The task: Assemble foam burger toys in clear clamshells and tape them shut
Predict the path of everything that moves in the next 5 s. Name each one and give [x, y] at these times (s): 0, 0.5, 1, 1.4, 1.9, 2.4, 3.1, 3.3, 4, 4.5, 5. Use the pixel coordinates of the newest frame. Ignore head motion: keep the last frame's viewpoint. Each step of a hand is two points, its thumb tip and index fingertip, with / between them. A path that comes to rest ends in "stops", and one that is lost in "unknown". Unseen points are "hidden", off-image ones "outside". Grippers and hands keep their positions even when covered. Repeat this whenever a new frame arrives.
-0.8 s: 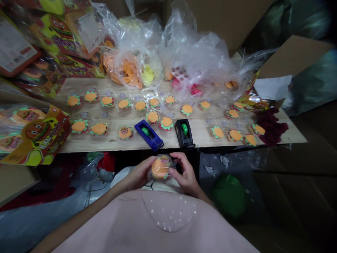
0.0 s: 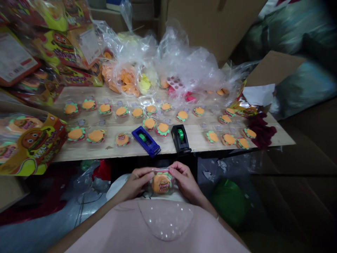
foam burger toy in clear clamshell: [162, 183] [158, 182] [157, 182] [161, 183] [154, 180] [160, 180] [162, 179] [170, 183] [174, 181] [176, 177] [180, 178]
left hand: [156, 174]/[160, 173] [159, 167]/[155, 172] [160, 167]/[155, 172] [158, 175]/[161, 174] [161, 163]/[157, 167] [154, 173]/[156, 171] [165, 164]/[165, 167] [177, 169]/[178, 174] [177, 170]/[174, 172] [179, 166]/[175, 168] [188, 165]/[186, 166]
right hand: [170, 170]/[170, 173] [164, 168]/[163, 170] [162, 169]/[163, 170] [168, 173]/[169, 176] [159, 164]/[162, 168] [169, 170]/[170, 173] [178, 168]/[178, 170] [198, 155]/[197, 155] [199, 150]/[198, 152] [195, 150]/[195, 152] [192, 156]/[193, 158]

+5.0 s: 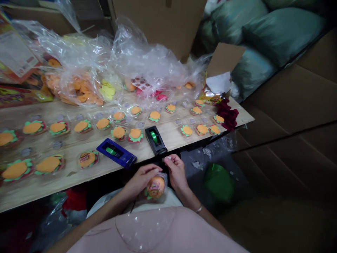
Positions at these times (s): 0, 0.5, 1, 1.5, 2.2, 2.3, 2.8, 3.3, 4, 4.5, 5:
foam burger toy in clear clamshell: [156, 187] [156, 186] [156, 182] [155, 180] [112, 185] [113, 180] [115, 174] [117, 176] [109, 191] [101, 205] [105, 217]
left hand: [161, 170]/[161, 172] [157, 167]/[156, 174] [159, 164]/[156, 170] [158, 163]/[155, 169] [121, 167]/[118, 172] [122, 163]/[119, 167] [124, 159]/[122, 163] [125, 160]/[122, 163] unknown
right hand: [165, 159]/[168, 160] [163, 165]/[164, 167] [162, 168]/[161, 161] [172, 157]/[166, 156] [129, 167]/[129, 172] [130, 164]/[130, 169] [132, 160]/[133, 166] [136, 166]/[135, 169] [142, 161]/[141, 167] [143, 175]/[147, 169] [115, 187]/[120, 190]

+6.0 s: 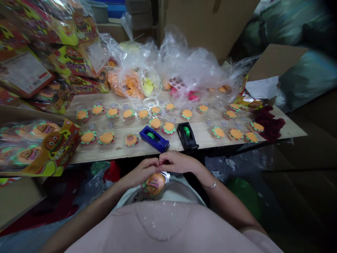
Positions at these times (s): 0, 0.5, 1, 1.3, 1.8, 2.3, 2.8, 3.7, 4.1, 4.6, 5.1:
foam burger toy in clear clamshell: [155, 183] [156, 185] [156, 180] [163, 181] [149, 171] [149, 166] [151, 165] [151, 165] [151, 165] [148, 171] [129, 136]
left hand: [160, 170]/[160, 172] [158, 170]/[156, 167] [154, 166]/[153, 170] [154, 176]/[157, 170] [145, 159]/[144, 162] [145, 155]/[144, 159] [144, 155]/[145, 159] [146, 156]/[148, 159] [146, 154]/[148, 158] [145, 163]/[146, 162] [129, 133]/[118, 129]
right hand: [159, 170]/[162, 170] [160, 171]/[161, 175] [159, 166]/[160, 168] [170, 165]/[170, 168] [151, 158]/[153, 161] [150, 152]/[152, 156] [149, 152]/[150, 155] [156, 155]/[158, 159] [150, 154]/[152, 155] [147, 158]/[150, 162] [145, 153]/[146, 155]

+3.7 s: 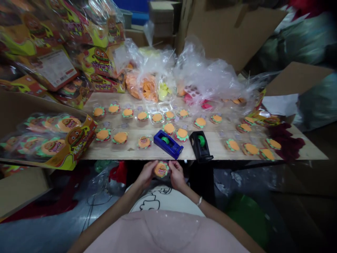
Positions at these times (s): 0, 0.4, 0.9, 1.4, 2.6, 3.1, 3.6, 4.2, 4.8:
foam burger toy in clear clamshell: [162, 169] [161, 170] [159, 175] [143, 137] [144, 134] stops
foam burger toy in clear clamshell: [120, 138] [120, 138] [120, 138] [120, 138] [121, 138] [121, 148] [119, 167] [164, 181] [166, 186]
left hand: [160, 160]/[160, 163] [159, 158]/[159, 161] [159, 167]/[159, 166] [145, 134]/[135, 129] [126, 144]/[120, 136] [110, 148]/[111, 151] [111, 166]/[111, 159] [158, 178]/[160, 167] [157, 171]/[167, 176]
right hand: [170, 161]/[170, 164] [163, 159]/[164, 159] [161, 162]/[163, 167] [161, 157]/[160, 159] [179, 159]/[177, 157] [134, 159]/[131, 154] [127, 162]/[129, 158] [173, 159]/[168, 156] [175, 198]/[169, 169]

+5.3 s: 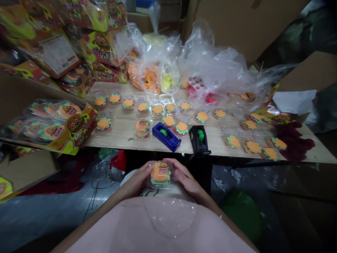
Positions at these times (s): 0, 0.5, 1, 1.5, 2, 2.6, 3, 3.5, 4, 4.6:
foam burger toy in clear clamshell: [161, 174] [160, 174] [161, 174] [159, 184] [155, 184] [159, 167] [159, 176] [157, 174] [163, 176] [170, 179]
right hand: [178, 171]/[166, 160] [172, 170]/[165, 163] [170, 168]/[168, 161] [167, 176]/[165, 175] [163, 176]/[161, 171] [163, 157]/[163, 157] [166, 166]/[167, 170] [162, 162]/[163, 161] [171, 166]/[171, 168] [177, 169]/[177, 172]

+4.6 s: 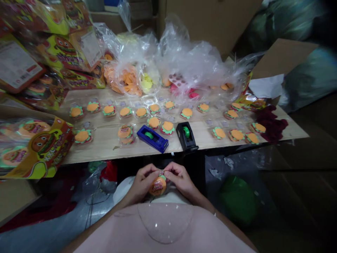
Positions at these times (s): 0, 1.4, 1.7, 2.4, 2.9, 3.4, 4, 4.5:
foam burger toy in clear clamshell: [157, 185] [141, 152] [141, 152] [140, 151] [153, 166] [153, 171] [151, 171] [148, 177]
left hand: [160, 172]/[158, 176] [144, 140]/[146, 139] [144, 140]/[147, 139] [143, 140]/[146, 139] [158, 155]/[162, 159] [159, 157]/[161, 160] [152, 156]/[155, 159] [152, 162]/[154, 165]
right hand: [164, 173]/[166, 176] [162, 142]/[163, 144] [163, 142]/[165, 143] [167, 151]/[171, 151] [168, 149]/[168, 152] [171, 161]/[169, 167] [168, 161]/[167, 165] [157, 167]/[156, 168]

